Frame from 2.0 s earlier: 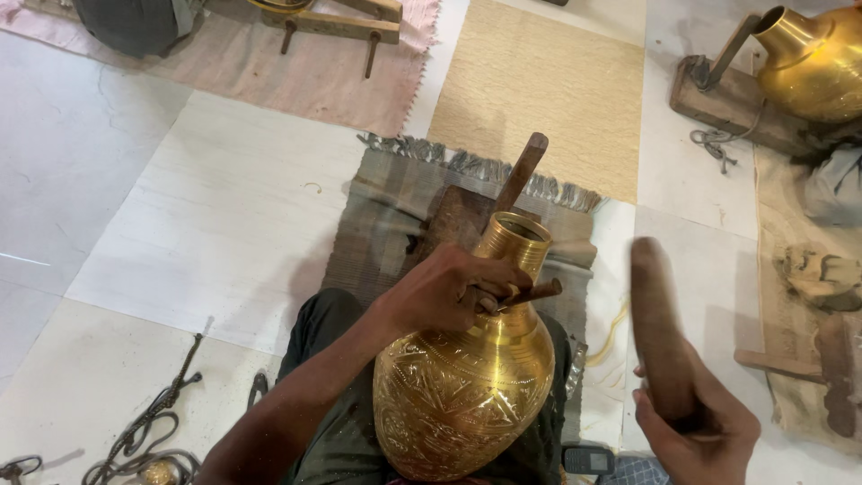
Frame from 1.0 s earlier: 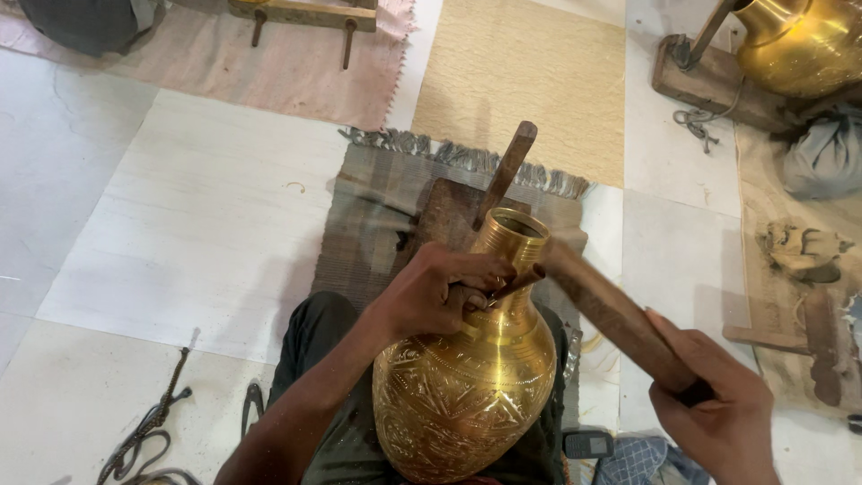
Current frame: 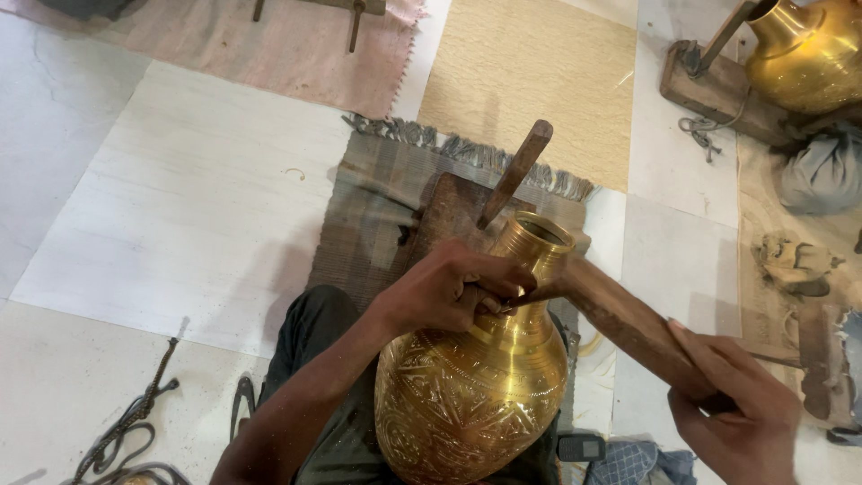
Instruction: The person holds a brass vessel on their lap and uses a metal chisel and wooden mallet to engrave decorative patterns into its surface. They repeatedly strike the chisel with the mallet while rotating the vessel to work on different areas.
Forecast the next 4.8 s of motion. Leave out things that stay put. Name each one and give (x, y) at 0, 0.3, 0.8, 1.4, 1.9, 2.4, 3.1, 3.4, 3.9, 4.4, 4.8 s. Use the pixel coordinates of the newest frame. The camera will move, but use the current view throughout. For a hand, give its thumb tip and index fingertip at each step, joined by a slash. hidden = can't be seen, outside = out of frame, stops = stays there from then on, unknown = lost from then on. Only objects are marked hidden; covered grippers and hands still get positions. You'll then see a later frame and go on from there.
engraved brass vase: (475, 364) (477, 363) (479, 363) (484, 363) (488, 366) (493, 367) (500, 368) (502, 370) (506, 369) stops
small metal chisel: (528, 298) (532, 294) (523, 288) (521, 289) (514, 283) (514, 277) (514, 278) (518, 284) (510, 276) (503, 273) (509, 277)
dark wooden mallet stick: (640, 333) (692, 322) (674, 333) (682, 323) (638, 318) (669, 315) (681, 311) (635, 311) (713, 296) (637, 309) (674, 297)
left hand: (499, 312)/(532, 284) (487, 305)/(528, 277) (476, 299)/(525, 272) (469, 285)/(519, 274) (482, 287)/(514, 265) (479, 282)/(511, 258) (478, 283)/(512, 262) (490, 279)/(516, 266) (490, 287)/(512, 260) (490, 280)/(500, 268) (494, 285)/(503, 274)
right hand: (673, 396)/(675, 330) (679, 379)/(708, 323) (670, 381)/(703, 327) (674, 365)/(704, 313) (668, 381)/(670, 318) (684, 372)/(693, 313) (673, 351)/(696, 300) (681, 372)/(671, 312) (681, 355)/(685, 315) (694, 365)/(680, 313) (689, 346)/(683, 287)

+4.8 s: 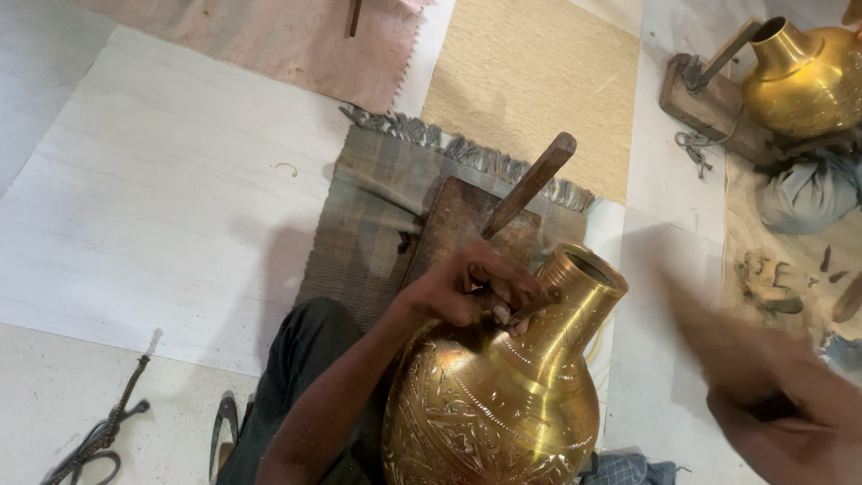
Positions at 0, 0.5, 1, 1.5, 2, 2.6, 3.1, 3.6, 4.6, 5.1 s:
engraved brass vase: (501, 381) (494, 393) (494, 393) (494, 393) (485, 405) stops
small metal chisel: (535, 307) (434, 288) (367, 406) (602, 395) (722, 394) (722, 399) (710, 401) (710, 419) (721, 413) (703, 411)
dark wooden mallet stick: (707, 337) (627, 422) (642, 457) (647, 467) (650, 471) (659, 410) (673, 396) (740, 400) outside (767, 389)
left hand: (514, 313)/(529, 305) (448, 312)/(442, 280) (381, 420)/(367, 400) (613, 414)/(611, 390) (722, 418)/(736, 389) (718, 404)/(730, 400) (696, 416)/(721, 385) (696, 429)/(728, 400) (709, 423)/(729, 425) (691, 418)/(709, 412)
right hand: (720, 392)/(721, 328) (607, 419)/(598, 429) (609, 477)/outside outside outside (667, 479)/(677, 464) (687, 471)/(692, 447) (823, 477)/(819, 458) outside (834, 449)/(837, 427)

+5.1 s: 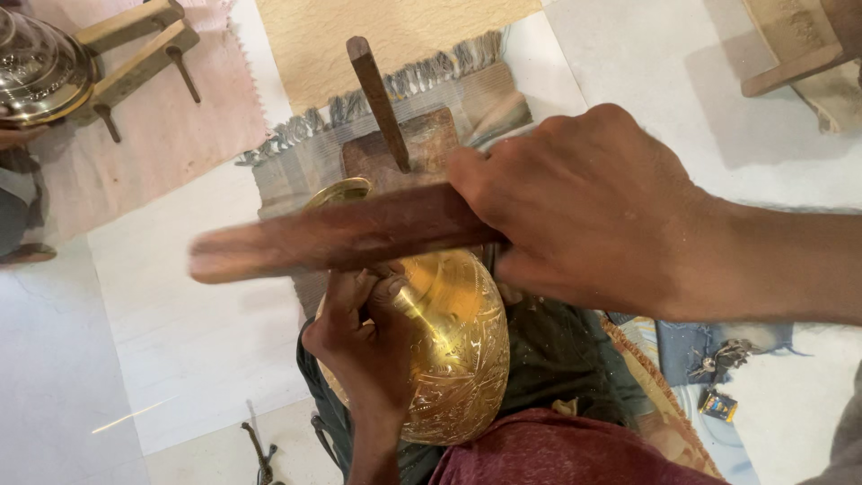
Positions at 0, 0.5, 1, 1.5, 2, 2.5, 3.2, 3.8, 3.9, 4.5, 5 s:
engraved brass vase: (418, 326) (412, 330) (402, 334) (396, 338) (389, 340) (377, 341) (382, 340) (381, 340) (381, 340) (383, 336) (376, 333)
small metal chisel: (384, 271) (378, 275) (367, 279) (358, 281) (353, 285) (334, 284) (345, 283) (335, 276) (343, 282) (343, 283) (326, 267)
dark wooden mallet stick: (353, 233) (334, 245) (284, 248) (210, 240) (295, 258) (180, 242) (290, 250) (218, 230) (302, 245) (302, 241) (555, 226)
left hand: (374, 286)/(384, 271) (366, 283)/(374, 265) (358, 282)/(367, 268) (360, 291)/(361, 286) (348, 294)/(358, 286) (333, 296)/(346, 286) (347, 291)/(347, 286) (345, 296)/(343, 287) (347, 293)/(344, 289) (338, 280)/(345, 276) (327, 281)/(332, 262)
right hand: (517, 223)/(504, 197) (496, 232)/(483, 206) (482, 233)/(454, 219) (484, 240)/(454, 224) (460, 242)/(431, 219) (425, 257)/(394, 237) (466, 233)/(434, 211) (470, 241)/(443, 218) (481, 241)/(452, 212) (494, 246)/(473, 218) (536, 301)/(544, 296)

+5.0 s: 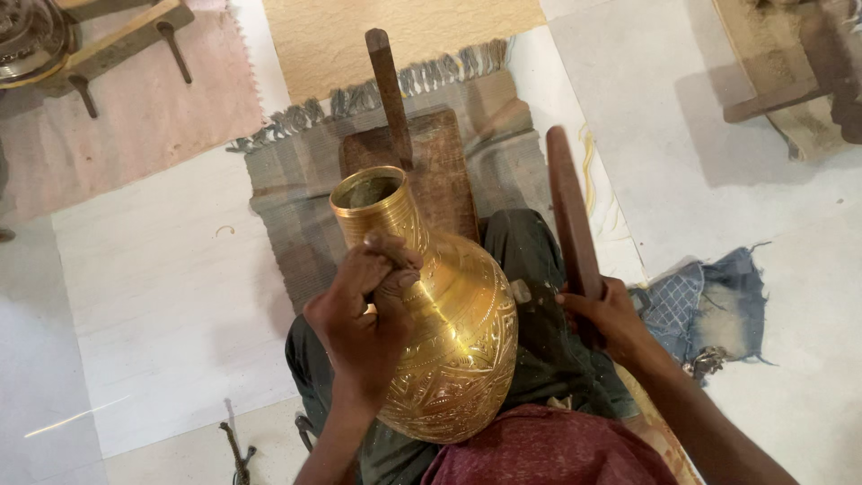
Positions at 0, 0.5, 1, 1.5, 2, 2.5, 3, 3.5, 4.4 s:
engraved brass vase: (428, 318) (428, 334) (433, 345) (431, 349) (429, 350) (424, 350) (420, 351) (416, 355) (432, 340)
small metal chisel: (392, 251) (398, 263) (398, 276) (398, 281) (401, 286) (392, 282) (393, 287) (393, 281) (412, 279)
dark wooden mallet stick: (575, 229) (447, 171) (327, 230) (339, 246) (359, 259) (307, 242) (351, 255) (334, 231) (290, 242)
left hand: (390, 264)/(399, 246) (398, 279)/(395, 262) (398, 286)/(406, 268) (397, 292)/(407, 284) (393, 298)/(404, 273) (396, 297)/(403, 278) (390, 291)/(400, 278) (394, 296)/(402, 281) (404, 285)/(400, 253)
right hand: (555, 298)/(561, 295) (570, 281)/(567, 242) (560, 267)/(534, 223) (554, 243)/(520, 212) (533, 263)/(502, 221) (538, 246)/(500, 221) (534, 248)/(504, 228) (549, 284)/(508, 234) (553, 275)/(532, 236)

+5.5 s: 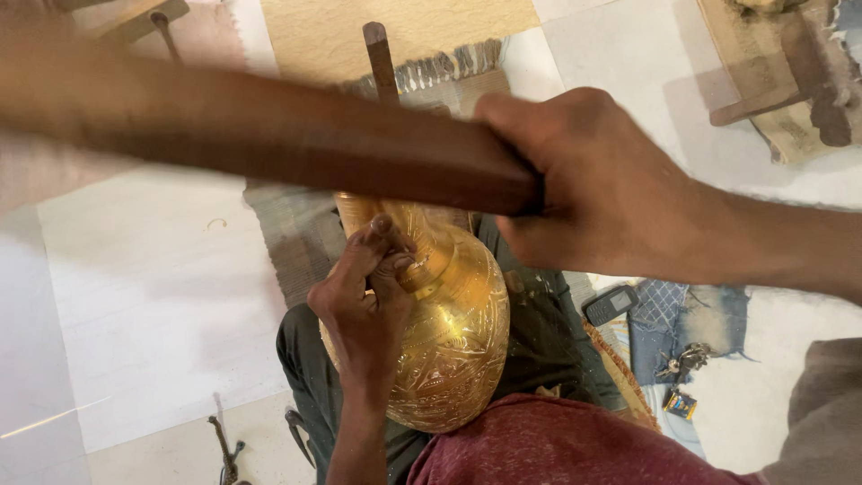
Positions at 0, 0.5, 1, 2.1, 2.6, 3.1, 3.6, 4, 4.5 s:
engraved brass vase: (420, 304) (409, 293) (417, 280) (423, 296) stops
small metal chisel: (396, 238) (356, 224) (384, 224) (395, 237) (388, 231) (389, 223) (391, 215) (395, 215) (399, 217)
dark wooden mallet stick: (269, 131) (522, 155) (422, 165) (363, 191) (344, 187) (320, 135) (348, 114) (347, 84) (384, 165)
left hand: (391, 245)/(394, 227) (379, 236)/(372, 219) (378, 243)/(392, 228) (376, 245)/(393, 220) (383, 245)/(390, 214) (377, 248)/(382, 206) (386, 245)/(394, 208) (390, 257)/(388, 196) (389, 259)/(390, 197)
right hand: (504, 212)/(482, 174) (507, 242)/(516, 233) (526, 229)/(516, 195) (540, 174)/(515, 158) (530, 174)/(501, 159) (498, 182)/(476, 159) (507, 190)/(483, 168) (502, 189)/(503, 170) (535, 201)/(522, 176)

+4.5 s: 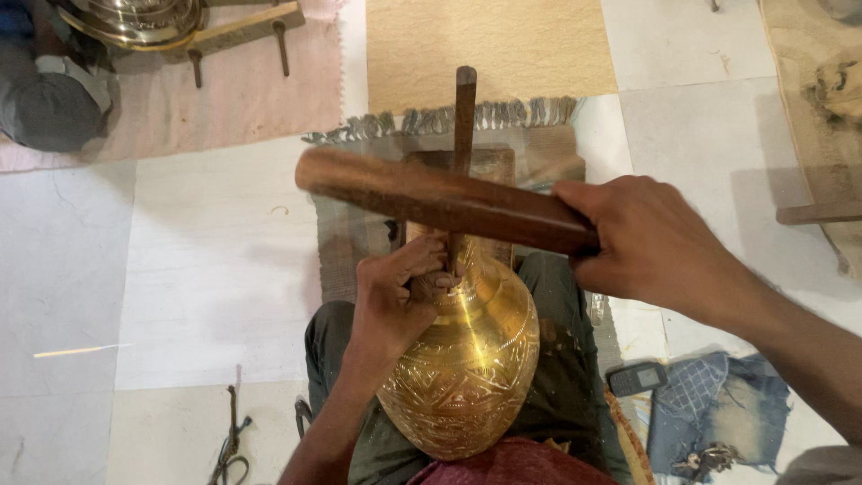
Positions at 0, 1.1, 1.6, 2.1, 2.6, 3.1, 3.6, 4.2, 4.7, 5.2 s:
dark wooden mallet stick: (448, 202) (462, 204) (475, 178) (474, 184) (420, 148) (439, 150) (433, 211) (445, 203) (462, 203) (465, 212)
left hand: (434, 288)/(449, 233) (426, 281)/(452, 241) (429, 290)/(457, 239) (430, 269)/(434, 244) (425, 262)/(441, 250) (426, 264)/(441, 261) (428, 276)/(444, 258) (423, 273)/(441, 246) (423, 275)/(440, 256) (422, 275)/(439, 268)
right hand: (583, 264)/(575, 238) (577, 277)/(564, 238) (563, 273)/(557, 237) (538, 274)/(544, 247) (558, 250)/(537, 230) (550, 249)/(543, 222) (573, 265)/(556, 237) (561, 274)/(547, 230) (562, 285)/(547, 244) (573, 286)/(561, 249)

